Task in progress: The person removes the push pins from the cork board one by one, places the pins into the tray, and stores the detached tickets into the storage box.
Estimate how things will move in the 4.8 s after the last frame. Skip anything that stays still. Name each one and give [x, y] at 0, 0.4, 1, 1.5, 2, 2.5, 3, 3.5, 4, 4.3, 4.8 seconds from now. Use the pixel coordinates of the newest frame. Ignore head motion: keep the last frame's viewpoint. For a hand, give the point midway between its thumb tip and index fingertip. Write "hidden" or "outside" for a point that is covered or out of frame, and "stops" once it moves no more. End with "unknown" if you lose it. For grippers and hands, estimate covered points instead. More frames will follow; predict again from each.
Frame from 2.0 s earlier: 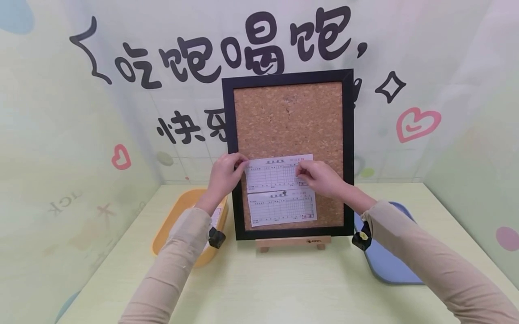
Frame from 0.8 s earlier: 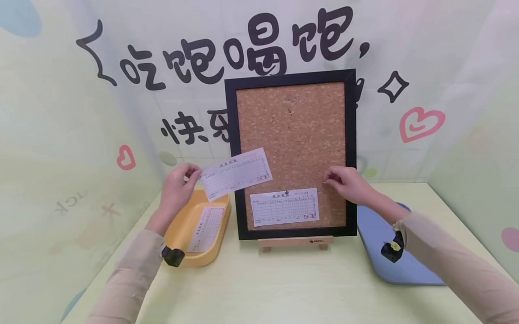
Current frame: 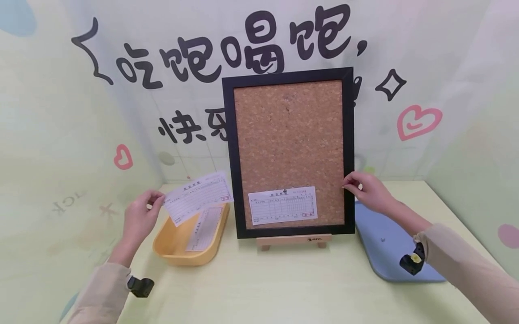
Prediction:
white paper ticket: [198, 197] [191, 203] [191, 214] [197, 220] [202, 226] stops
small dark push pin: [343, 186] [353, 204] [372, 227] [375, 236] [378, 240] [376, 245] [376, 244] [378, 245] [378, 245] [378, 245] hidden
left hand: [157, 198] [152, 205] [155, 219] [166, 226] [179, 233] [183, 234] [184, 235] [186, 232] [220, 219] [234, 213] [238, 204]
right hand: [336, 187] [346, 204] [364, 227] [367, 234] [370, 238] [369, 243] [369, 243] [371, 239] [356, 224] [334, 211] [306, 201]

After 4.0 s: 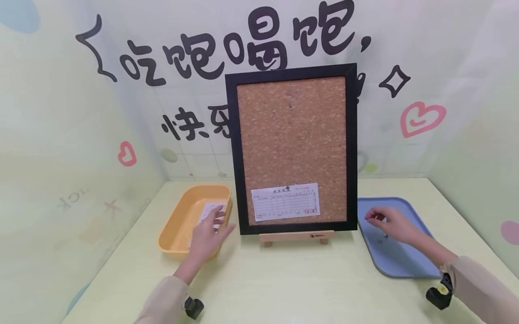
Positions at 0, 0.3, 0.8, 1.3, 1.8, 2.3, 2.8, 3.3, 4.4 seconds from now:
left hand: [222, 215] [237, 210] [241, 201] stops
right hand: [359, 220] [337, 207] [309, 197] [288, 192] [282, 189] stops

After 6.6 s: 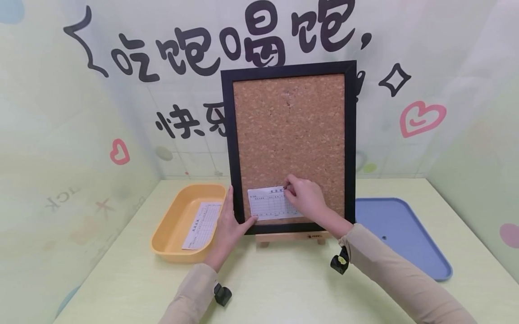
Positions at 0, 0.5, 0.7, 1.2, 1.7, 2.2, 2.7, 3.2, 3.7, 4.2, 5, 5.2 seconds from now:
small dark push pin: [285, 187] [285, 188] [285, 187] [285, 187] [285, 187] [285, 187] [287, 189] [294, 195] [300, 200] stops
right hand: [278, 189] [278, 189] [278, 189] [278, 190] [278, 188] [278, 189] [280, 191] [287, 198] [293, 202] stops

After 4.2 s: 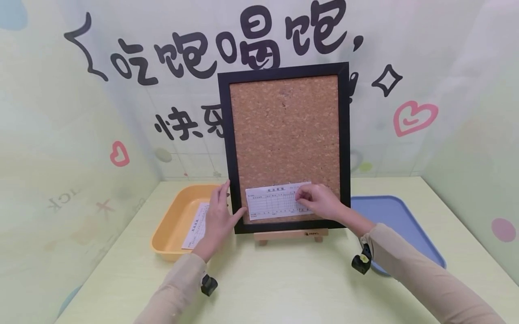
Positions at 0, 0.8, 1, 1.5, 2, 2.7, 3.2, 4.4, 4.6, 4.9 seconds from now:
white paper ticket: [280, 201] [280, 201] [280, 200] [280, 201] [277, 202] [238, 207] [205, 207] [195, 215] [200, 217] [203, 218]
small dark push pin: [297, 199] [296, 199] [296, 200] [296, 200] [308, 204] [351, 207] [364, 209] [368, 228] [369, 231] [369, 233]
left hand: [231, 194] [245, 192] [246, 194] [247, 196] [243, 196] [203, 206] [169, 209] [167, 223] [173, 224] [182, 227]
right hand: [290, 201] [289, 202] [289, 203] [289, 202] [301, 205] [343, 207] [357, 209] [361, 230] stops

